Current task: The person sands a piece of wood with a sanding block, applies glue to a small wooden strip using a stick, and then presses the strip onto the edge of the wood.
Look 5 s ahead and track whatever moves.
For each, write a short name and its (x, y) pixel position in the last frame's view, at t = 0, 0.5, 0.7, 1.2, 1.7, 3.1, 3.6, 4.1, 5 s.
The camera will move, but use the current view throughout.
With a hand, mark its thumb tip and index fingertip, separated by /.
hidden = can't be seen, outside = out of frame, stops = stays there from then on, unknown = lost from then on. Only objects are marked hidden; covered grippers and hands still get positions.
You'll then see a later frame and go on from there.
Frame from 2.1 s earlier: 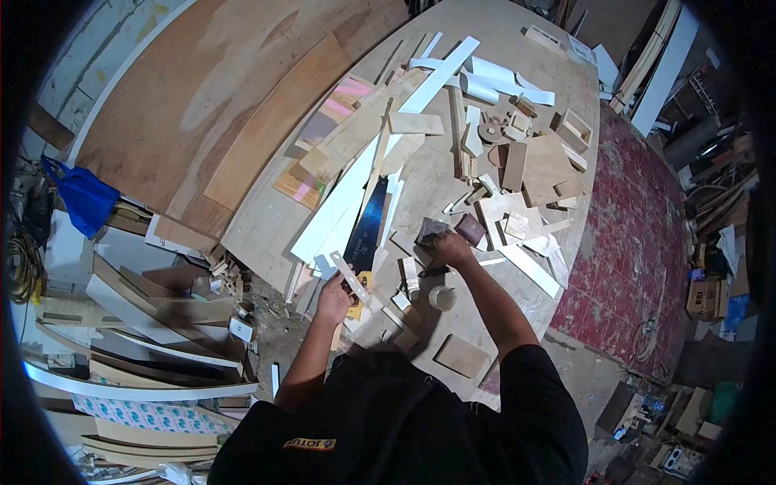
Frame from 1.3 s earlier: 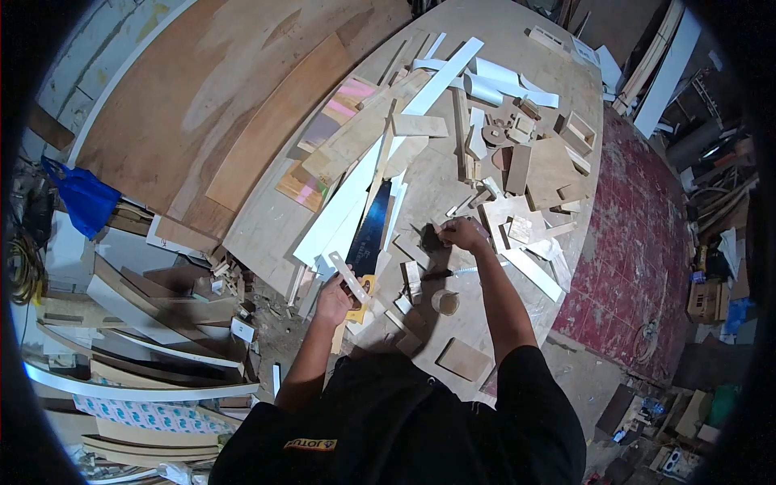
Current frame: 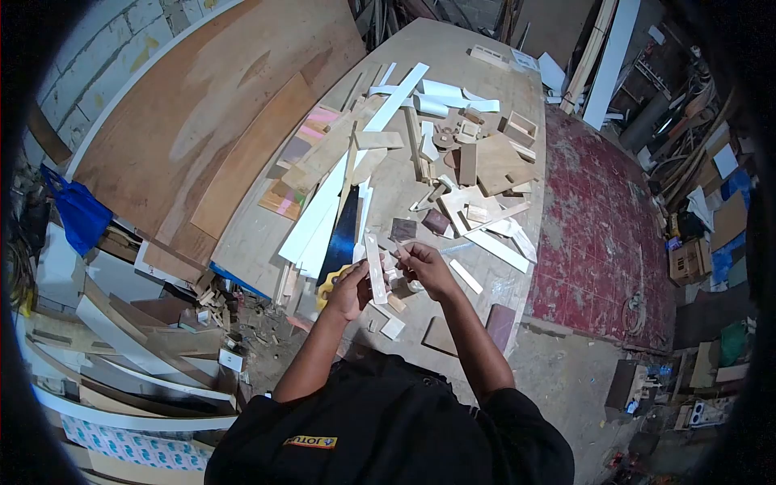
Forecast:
pale rectangular wooden piece: (376, 269) (436, 315) (459, 330) (483, 347) (493, 348) (501, 343) (498, 346) stops
thin flat glue stick: (401, 250) (471, 294) (492, 307) (515, 324) (517, 344) (532, 323) (527, 336) (508, 363) (514, 360)
left hand: (365, 261)/(379, 257) (426, 305)/(441, 305) (451, 322)/(463, 315) (478, 336)/(488, 329) (488, 336)/(498, 330) (500, 330)/(509, 324) (497, 332)/(507, 330) (491, 334)/(500, 335) (492, 343)/(505, 340)
right hand: (401, 256)/(399, 259) (473, 299)/(476, 293) (495, 311)/(497, 306) (520, 333)/(524, 330) (522, 351)/(526, 346) (535, 334)/(541, 329) (531, 346)/(535, 344) (514, 373)/(518, 371) (519, 369)/(523, 364)

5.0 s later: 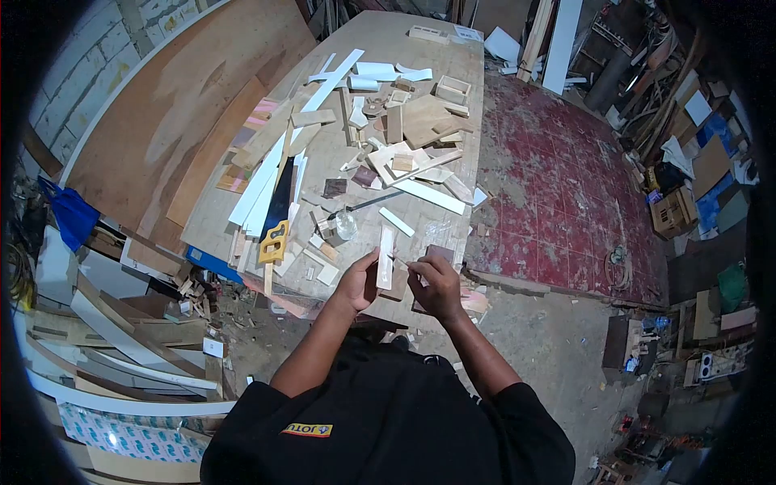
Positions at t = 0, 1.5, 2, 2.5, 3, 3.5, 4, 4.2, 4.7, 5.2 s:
thin flat glue stick: (403, 262) (392, 286) (397, 270) (395, 278) (407, 271) (418, 259) (412, 281) (419, 270) (399, 282) (405, 278)
right hand: (414, 274)/(413, 266) (406, 290)/(403, 285) (410, 277)/(408, 271) (410, 287)/(407, 282) (415, 282)/(416, 273) (423, 271)/(426, 260) (425, 293)/(423, 284) (428, 280)/(429, 274) (411, 290)/(409, 285) (414, 289)/(412, 282)

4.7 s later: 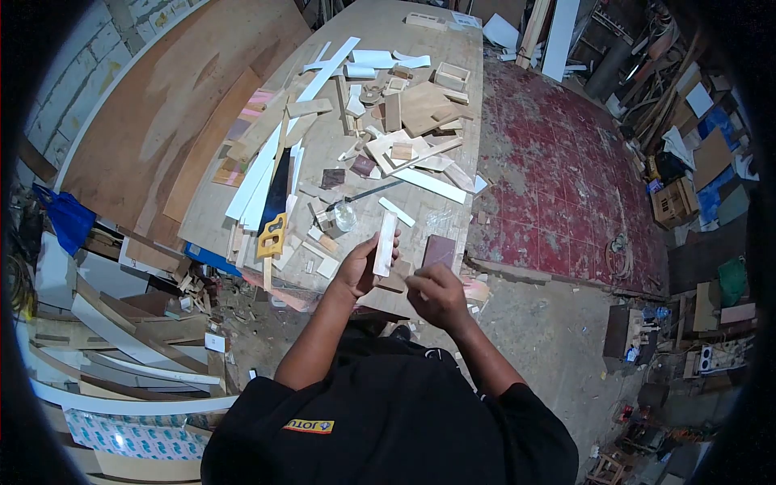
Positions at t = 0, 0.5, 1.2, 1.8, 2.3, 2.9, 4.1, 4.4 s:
thin flat glue stick: (401, 278) (408, 274) (408, 265) (398, 261) (393, 281) (396, 272) (391, 295) (392, 299)
right hand: (414, 286)/(412, 281) (417, 285)/(415, 278) (418, 271)/(418, 266) (414, 268)/(412, 261) (409, 287)/(406, 282) (411, 281)/(408, 275) (410, 301)/(408, 296) (407, 307)/(405, 303)

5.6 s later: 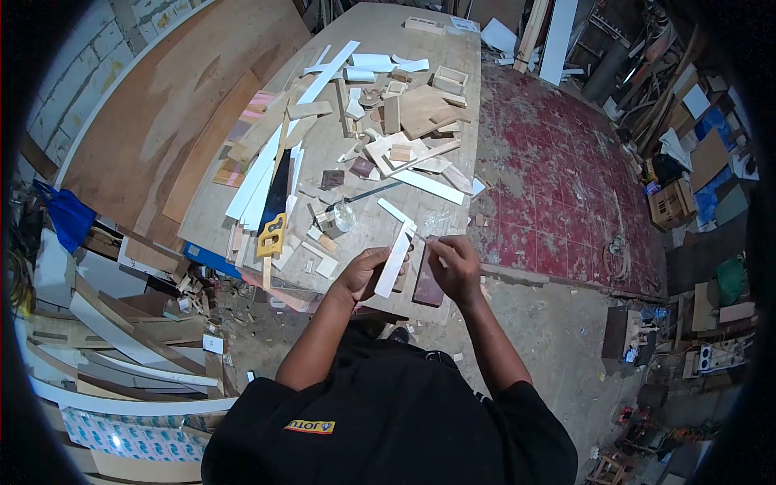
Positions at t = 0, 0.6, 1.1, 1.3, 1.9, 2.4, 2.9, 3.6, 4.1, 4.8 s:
pale rectangular wooden piece: (395, 259) (392, 251) (388, 250) (387, 251) (386, 249) (382, 248) (385, 251) (391, 258) (390, 258) (384, 256)
thin flat glue stick: (421, 239) (404, 257) (386, 270) (404, 253) (392, 258) (385, 280) (404, 261) (410, 256) (410, 255) (403, 260)
left hand: (389, 246)/(409, 249) (384, 240)/(404, 244) (381, 238)/(402, 241) (378, 236)/(399, 239) (377, 238)/(399, 236) (371, 238)/(391, 234) (376, 237)/(397, 236) (379, 243)/(399, 245) stops
right hand: (435, 253)/(434, 243) (416, 269)/(412, 261) (404, 283)/(400, 277) (413, 266)/(409, 256) (408, 273)/(403, 264) (406, 287)/(399, 277) (418, 276)/(411, 266) (427, 273)/(420, 259) (427, 271)/(423, 259) (420, 274)/(414, 263)

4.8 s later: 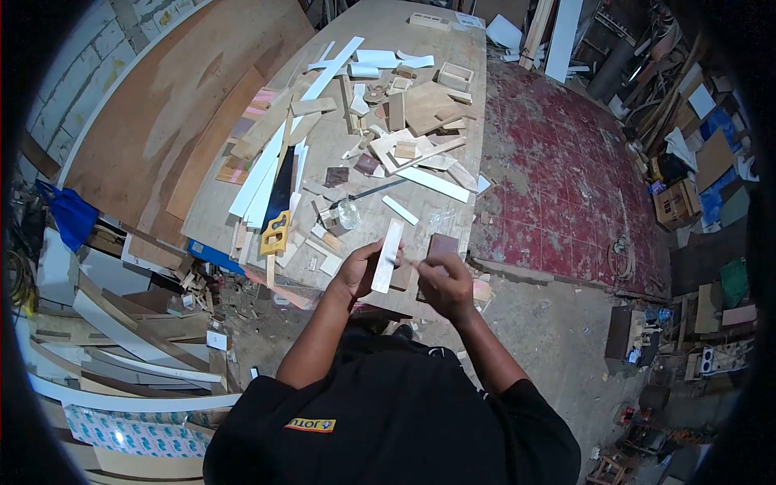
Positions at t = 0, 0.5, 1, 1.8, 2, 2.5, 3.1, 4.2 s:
pale rectangular wooden piece: (388, 256) (388, 254) (384, 246) (388, 245) (386, 241) (376, 232) (379, 234) (396, 261)
thin flat glue stick: (407, 261) (404, 250) (391, 266) (397, 262) (384, 291) (408, 266) (395, 283) (445, 239)
left hand: (382, 238)/(401, 245) (382, 234)/(401, 242) (377, 228)/(397, 235) (380, 227)/(400, 230) (374, 226)/(395, 226) (361, 227)/(376, 217) (363, 224)/(381, 219) (392, 244)/(409, 254)
right hand: (424, 275)/(418, 264) (421, 265)/(417, 256) (409, 280)/(402, 269) (416, 276)/(409, 268) (405, 303)/(396, 296) (423, 283)/(418, 273) (409, 294)/(400, 281) (443, 240)/(446, 235)

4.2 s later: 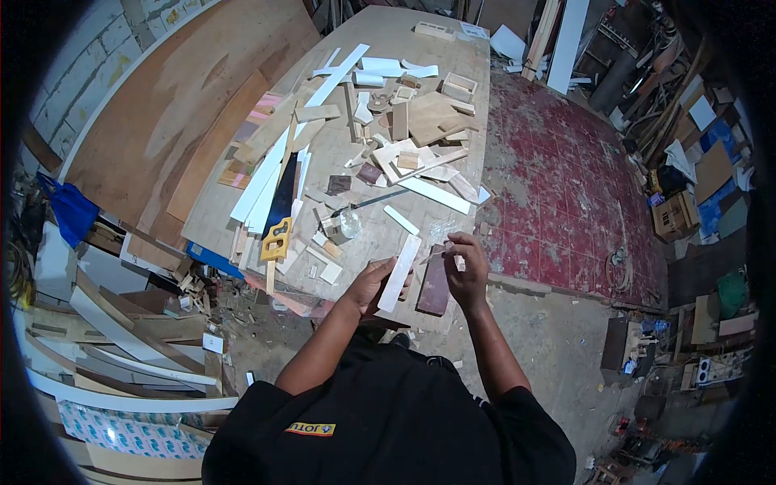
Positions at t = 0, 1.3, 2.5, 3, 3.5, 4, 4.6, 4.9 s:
thin flat glue stick: (447, 252) (434, 260) (415, 280) (428, 254) (445, 236) (420, 270) (445, 237) (441, 242)
left hand: (395, 256)/(411, 266) (396, 261)/(411, 268) (398, 263)/(412, 270) (399, 263)/(413, 268) (397, 264)/(411, 271) (396, 265)/(409, 275) (403, 267)/(416, 278) (404, 269)/(418, 278)
right hand: (446, 253)/(449, 248) (448, 263)/(449, 254) (434, 274)/(434, 265) (443, 253)/(445, 245) (455, 240)/(459, 233) (444, 257)/(446, 249) (458, 238)/(461, 234) (454, 245)/(457, 240)

